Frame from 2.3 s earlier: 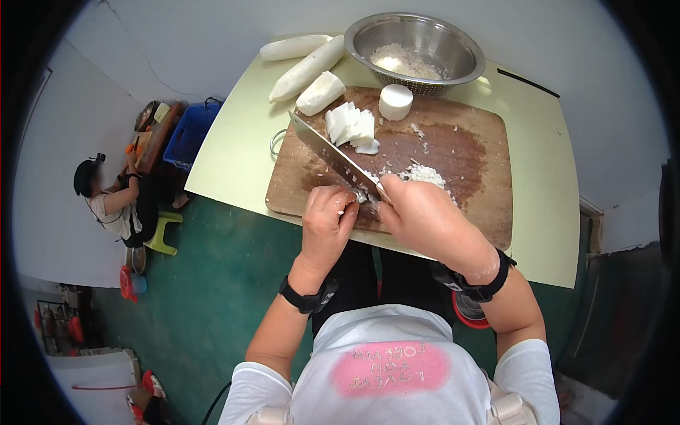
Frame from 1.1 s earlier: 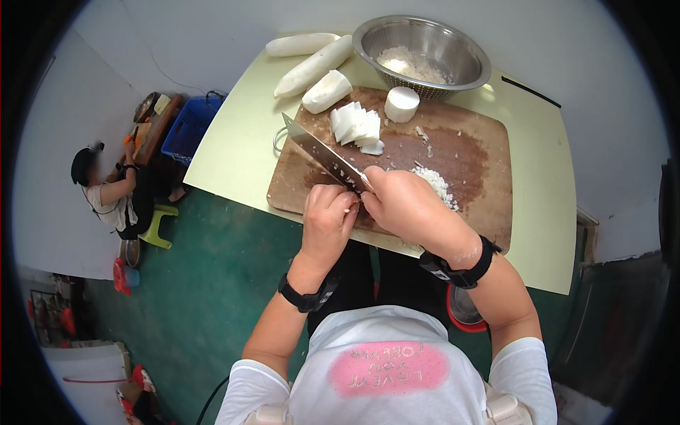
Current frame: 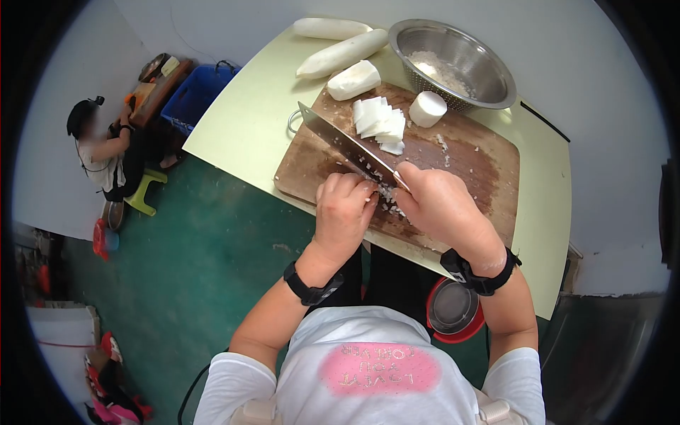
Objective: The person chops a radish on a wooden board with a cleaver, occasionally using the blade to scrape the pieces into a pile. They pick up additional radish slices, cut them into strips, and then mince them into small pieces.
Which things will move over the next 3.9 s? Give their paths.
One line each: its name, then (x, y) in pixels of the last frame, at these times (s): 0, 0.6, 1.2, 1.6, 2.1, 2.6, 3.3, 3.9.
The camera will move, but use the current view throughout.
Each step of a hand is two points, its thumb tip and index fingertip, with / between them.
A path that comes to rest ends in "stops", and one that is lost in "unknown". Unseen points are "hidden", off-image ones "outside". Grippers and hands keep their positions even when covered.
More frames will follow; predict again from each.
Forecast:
steel cleaver with black handle: (353, 152) (353, 152) (351, 154) (354, 149) (362, 143) (356, 154) (410, 137) (450, 138)
left hand: (372, 197)/(372, 188) (371, 197)/(371, 191) (369, 197)/(369, 191) (375, 194)/(373, 187) (369, 196)/(369, 187) (369, 200)/(369, 193) (363, 201)/(359, 194) (374, 190)/(378, 183)
right hand: (401, 189)/(410, 187) (397, 194)/(406, 190) (396, 193)/(404, 190) (397, 191)/(406, 188) (407, 190)/(415, 189) (398, 197)/(406, 196) (435, 198)/(435, 198) (462, 194)/(456, 193)

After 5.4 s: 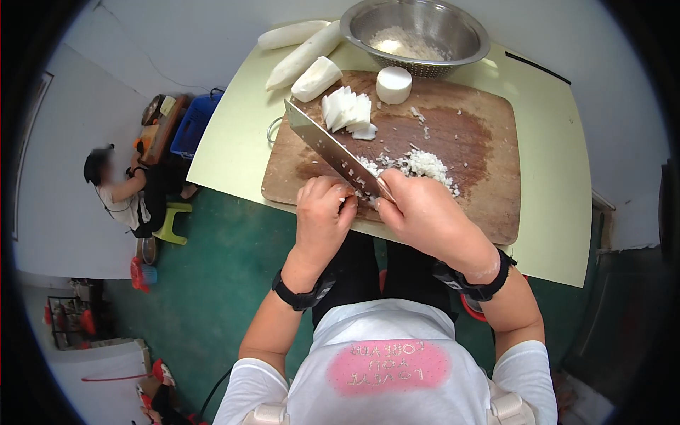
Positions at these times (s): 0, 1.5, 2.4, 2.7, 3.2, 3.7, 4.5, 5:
steel cleaver with black handle: (337, 155) (415, 113) (481, 122) stops
left hand: (352, 198)/(349, 194) (358, 182)/(352, 168) (411, 179)/(407, 169) (402, 158)/(400, 153) (388, 168)/(386, 159) (411, 159)/(412, 152) (394, 188)/(391, 183) (382, 167)/(384, 158)
right hand: (382, 200)/(391, 195) (443, 177)/(450, 180) (484, 171)/(481, 173) stops

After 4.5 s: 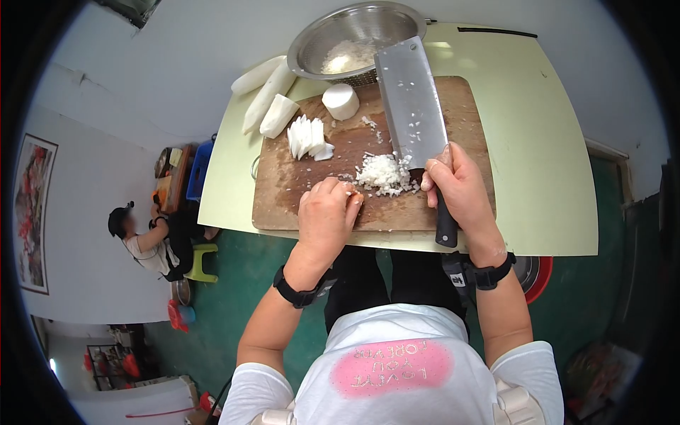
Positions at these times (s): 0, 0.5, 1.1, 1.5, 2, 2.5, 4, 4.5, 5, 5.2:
steel cleaver with black handle: (413, 113) (412, 114) (380, 142) (340, 196) (396, 142) (417, 126) (421, 135) (426, 135) stops
small stack of radish slices: hidden hidden hidden hidden hidden hidden (295, 135) (292, 137) (281, 153) (321, 188)
left hand: (354, 198)/(350, 193) (332, 182)/(334, 174) (326, 175)/(324, 172) (276, 182)/(276, 174) (316, 182)/(297, 156) (413, 234)/(392, 163) (301, 147)/(290, 136) (286, 145)/(288, 140) (269, 158)/(276, 145) (307, 187)/(318, 175)
right hand: (429, 161)/(428, 163) (430, 160)/(428, 163) (417, 184)/(417, 187) (386, 210)/(387, 210) (438, 175)/(439, 180) (442, 166)/(434, 167) (448, 178)/(449, 181) stops

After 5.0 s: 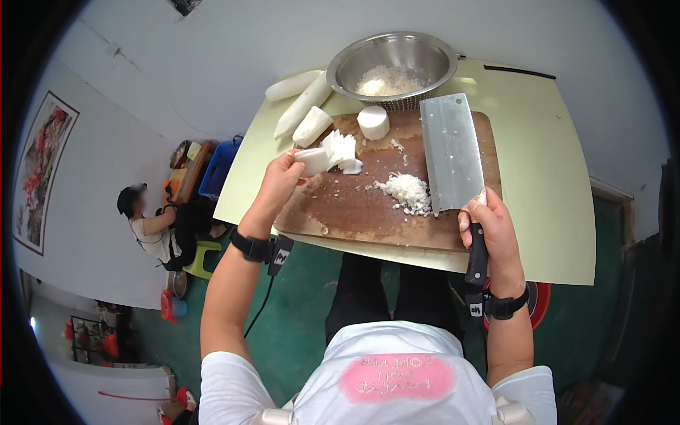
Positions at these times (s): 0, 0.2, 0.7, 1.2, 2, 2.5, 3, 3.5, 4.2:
steel cleaver with black handle: (454, 160) (453, 161) (451, 163) (374, 197) (364, 200) (360, 208) (358, 204) (355, 199) (349, 195)
small stack of radish slices: (312, 161) (348, 198) (363, 214) (365, 213) (363, 211) (365, 215) (368, 220) stops
left hand: (301, 164)/(308, 153) (335, 195)/(346, 186) (345, 216)/(344, 192) (356, 232)/(359, 220) (366, 230)/(364, 220) (367, 227)/(366, 217) (366, 229)/(365, 216) (367, 228)/(366, 215) (366, 223)/(364, 213)
right hand: (470, 201)/(469, 206) (469, 201)/(469, 206) (467, 203)/(463, 203) (420, 231)/(427, 225) (410, 230)/(415, 223) (416, 248)/(413, 238) (411, 246)/(412, 233) (409, 246)/(410, 230) (403, 233)/(403, 224)

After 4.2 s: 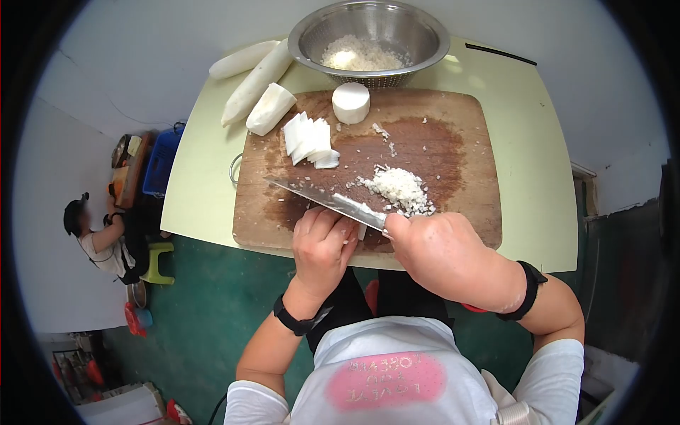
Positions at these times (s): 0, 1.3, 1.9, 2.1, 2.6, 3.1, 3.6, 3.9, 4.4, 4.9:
steel cleaver with black handle: (336, 203) (341, 204) (347, 212) (345, 209) (357, 220) (338, 211) (335, 217) (328, 210) (348, 223) (354, 217)
left hand: (352, 231)/(351, 220) (347, 234)/(343, 225) (348, 232)/(348, 221) (344, 229)/(342, 215) (331, 220)/(329, 204) (329, 219)/(325, 202) (328, 220)/(325, 203) (330, 220)/(326, 204) (326, 220)/(323, 203) (344, 233)/(347, 220)
right hand: (408, 247)/(409, 238) (409, 243)/(404, 230) (414, 242)/(417, 236) (396, 247)/(394, 240) (401, 262)/(403, 253) (381, 252)/(383, 242) (379, 254)/(380, 244) (372, 247)/(372, 238) (391, 263)/(391, 251) (414, 251)/(414, 247)

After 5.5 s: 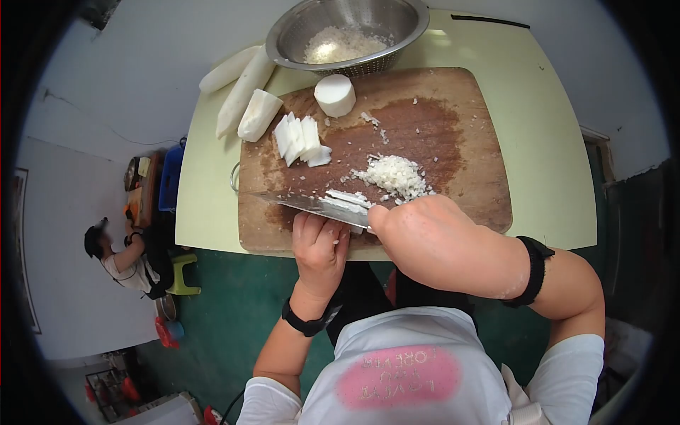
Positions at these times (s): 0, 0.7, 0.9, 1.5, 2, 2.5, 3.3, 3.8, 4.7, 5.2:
steel cleaver with black handle: (327, 209) (326, 211) (328, 207) (329, 211) (335, 219) (327, 209) (327, 212) (332, 219) (323, 217) (332, 223)
right hand: (396, 240)/(398, 231) (400, 244)/(400, 235) (397, 238)/(397, 228) (400, 242)/(400, 234) (413, 246)/(411, 238) (391, 234)/(391, 227) (391, 237)/(392, 229) (404, 246)/(398, 239) (391, 242)/(390, 234) (405, 247)/(402, 239)

